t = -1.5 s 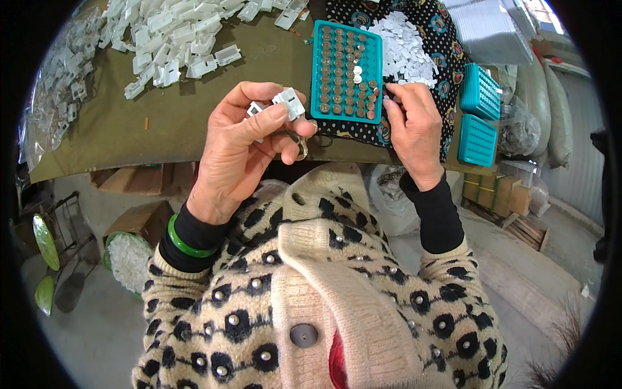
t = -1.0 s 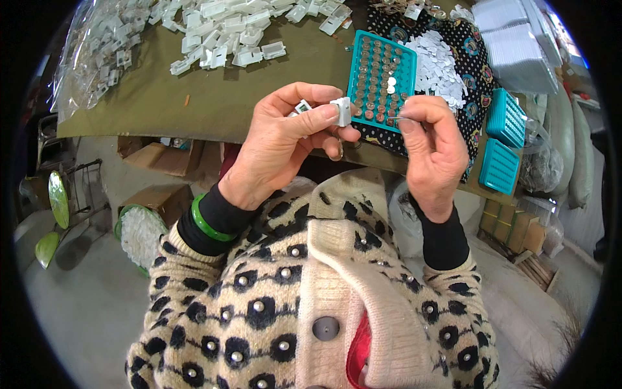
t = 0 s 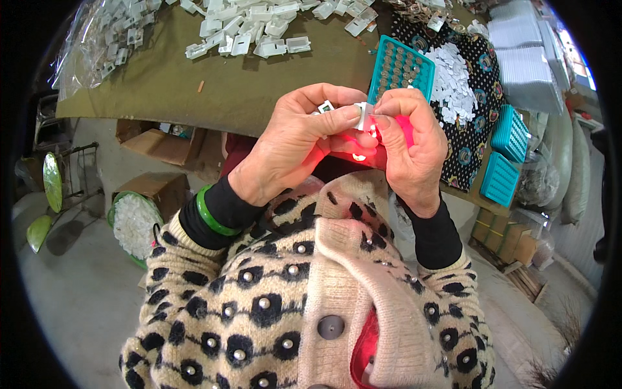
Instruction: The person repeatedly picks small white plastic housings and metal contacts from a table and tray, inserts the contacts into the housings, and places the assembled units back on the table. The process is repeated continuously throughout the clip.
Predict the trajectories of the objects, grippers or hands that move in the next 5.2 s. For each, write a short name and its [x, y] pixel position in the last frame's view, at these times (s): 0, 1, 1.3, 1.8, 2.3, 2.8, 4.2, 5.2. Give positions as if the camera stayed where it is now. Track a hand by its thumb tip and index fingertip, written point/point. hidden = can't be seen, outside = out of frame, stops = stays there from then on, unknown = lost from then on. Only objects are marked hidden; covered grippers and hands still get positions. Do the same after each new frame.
white plastic housing with metal key clasp: [358, 115] [316, 104] hidden hidden hidden hidden hidden hidden
white hinged plastic housing with metal key clasp: [436, 22] [436, 22] [436, 22] [436, 22] [426, 24] [437, 6] [314, 58] [312, 48]
left hand: [352, 106]/[358, 97] [345, 108]/[331, 99] unknown
right hand: [376, 114]/[384, 112] [378, 126]/[381, 120] [404, 127]/[409, 122] [432, 96]/[436, 96] [422, 25]/[427, 36] [451, 29]/[451, 28] outside [386, 80]/[413, 26]

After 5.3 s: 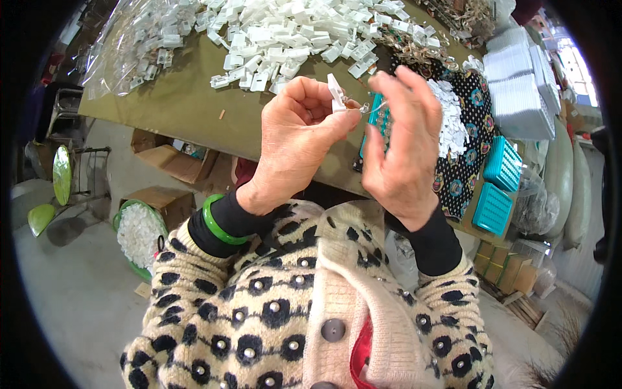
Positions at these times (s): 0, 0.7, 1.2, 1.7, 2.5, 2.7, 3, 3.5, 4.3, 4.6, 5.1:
white hinged plastic housing with metal key clasp: [336, 94] [336, 110] [315, 112] [323, 118] [353, 119] [357, 119] [355, 114] [343, 114] [335, 114] [341, 116] [342, 112]
left hand: [350, 111]/[336, 99] [355, 127]/[339, 116] [340, 128]/[328, 121] [334, 136]/[340, 112] [346, 142]/[348, 116] [350, 141]/[352, 115] [354, 134]/[352, 115] [348, 126]/[344, 117] [340, 127]/[333, 117] [344, 122]/[336, 114] [345, 115]/[336, 113]
right hand: [378, 124]/[387, 83] [367, 137]/[368, 133] [365, 140]/[369, 135] [358, 135]/[359, 130] [374, 139]/[375, 136] [373, 140]/[372, 138] [370, 137]/[372, 134] [367, 138]/[370, 136] [346, 133]/[353, 131] [347, 130]/[353, 127] [362, 132]/[366, 133]

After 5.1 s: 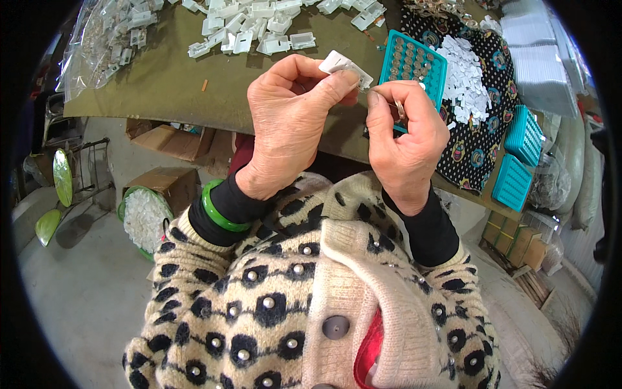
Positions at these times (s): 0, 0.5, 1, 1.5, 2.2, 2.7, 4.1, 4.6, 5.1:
white hinged plastic housing with metal key clasp: [347, 70] [354, 90] [328, 72] [333, 61] [363, 84] [356, 98] [382, 98] [377, 98] [360, 112]
left hand: [351, 74]/[339, 73] [342, 91]/[337, 86] [323, 72]/[329, 73] [332, 66]/[338, 55] [355, 91]/[367, 81] [352, 110]/[359, 100] [377, 118]/[377, 96] [372, 118]/[370, 99] [353, 125]/[347, 113]
right hand: [372, 95]/[377, 95] [361, 90]/[368, 89] [356, 93]/[364, 94] [372, 101]/[360, 84] [417, 104]/[419, 93] [437, 99]/[440, 96] [388, 114]/[395, 104] [383, 119]/[378, 109] [446, 67]/[441, 57]

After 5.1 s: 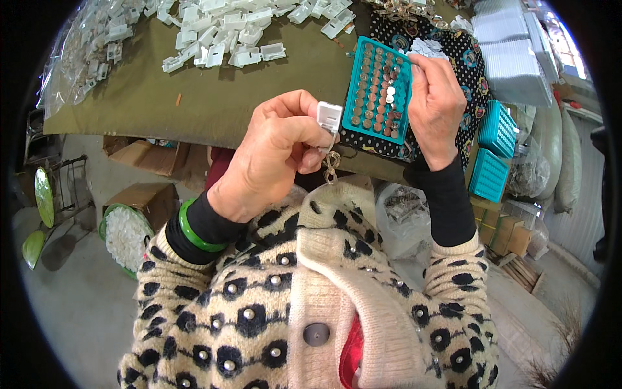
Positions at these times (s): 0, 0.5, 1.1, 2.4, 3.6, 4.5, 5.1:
white hinged plastic housing with metal key clasp: [329, 121] [345, 100] [355, 91] [348, 101] [351, 115] [351, 106] [345, 109]
left hand: [323, 134]/[316, 122] [344, 106]/[346, 101] [339, 102]/[349, 86] [333, 114]/[342, 98] [336, 117]/[349, 117] [348, 102]/[355, 103] [348, 102]/[355, 101]
right hand: [415, 69]/[410, 60] [399, 72]/[402, 66] [394, 92]/[394, 83] [356, 114]/[360, 105] [352, 127]/[362, 121] [370, 123]/[377, 117] [375, 121]/[383, 114]

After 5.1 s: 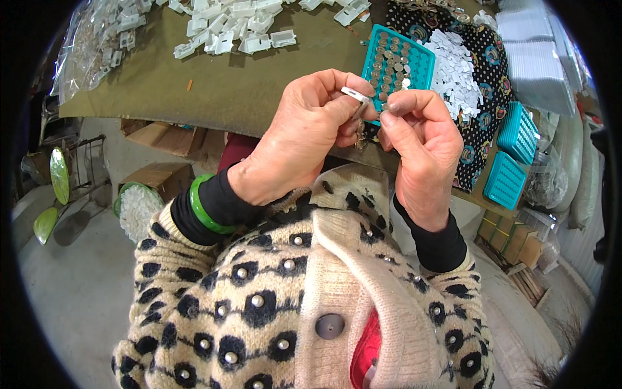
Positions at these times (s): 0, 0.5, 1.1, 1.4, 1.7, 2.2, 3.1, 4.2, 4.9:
white hinged plastic housing with metal key clasp: [358, 99] [361, 97] [372, 99] [378, 95] [376, 94] [369, 90] [368, 89] [374, 84] [370, 100]
left hand: [361, 92]/[368, 92] [363, 93]/[372, 90] [367, 94]/[374, 95] [362, 94]/[372, 95] [362, 99]/[371, 93] [362, 109]/[368, 95] [331, 60]/[370, 86] [341, 68]/[370, 86] [355, 113]/[368, 94]
right hand: [387, 113]/[396, 106] [394, 114]/[401, 112] [389, 117]/[396, 112] [380, 113]/[385, 103] [381, 112]/[380, 103] [378, 103]/[381, 93] [442, 93]/[445, 82] [369, 117]/[378, 108] [402, 111]/[394, 105]

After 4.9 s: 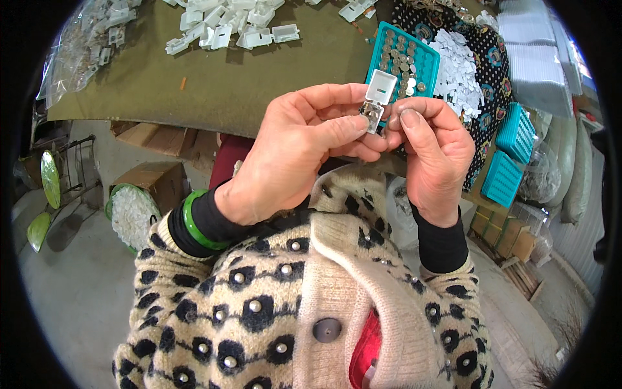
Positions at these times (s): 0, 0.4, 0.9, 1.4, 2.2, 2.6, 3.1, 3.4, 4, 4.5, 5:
white hinged plastic housing with metal key clasp: [376, 101] [354, 77] [280, 49] [293, 69] [315, 62] [342, 72] [343, 62] [382, 76] [377, 88] [373, 101] [366, 92]
silver button battery: hidden hidden [311, 107] [315, 103] [353, 84] [346, 81] hidden hidden hidden hidden hidden
left hand: [362, 115]/[373, 94] [343, 89]/[361, 71] [252, 61]/[282, 39] [276, 79]/[294, 59] [294, 76]/[316, 55] [324, 88]/[340, 66] [326, 79]/[336, 54] [352, 98]/[370, 70] [368, 101]/[370, 84] [365, 117]/[367, 105] [349, 98]/[366, 88]
right hand: [409, 113]/[401, 107] [426, 123]/[420, 112] [358, 114]/[355, 93] [325, 118]/[323, 112] [360, 91]/[368, 83] [357, 83]/[361, 71] [403, 72]/[382, 70] [393, 67]/[372, 85] [383, 104]/[392, 102] [378, 114]/[381, 108] [432, 73]/[416, 71]

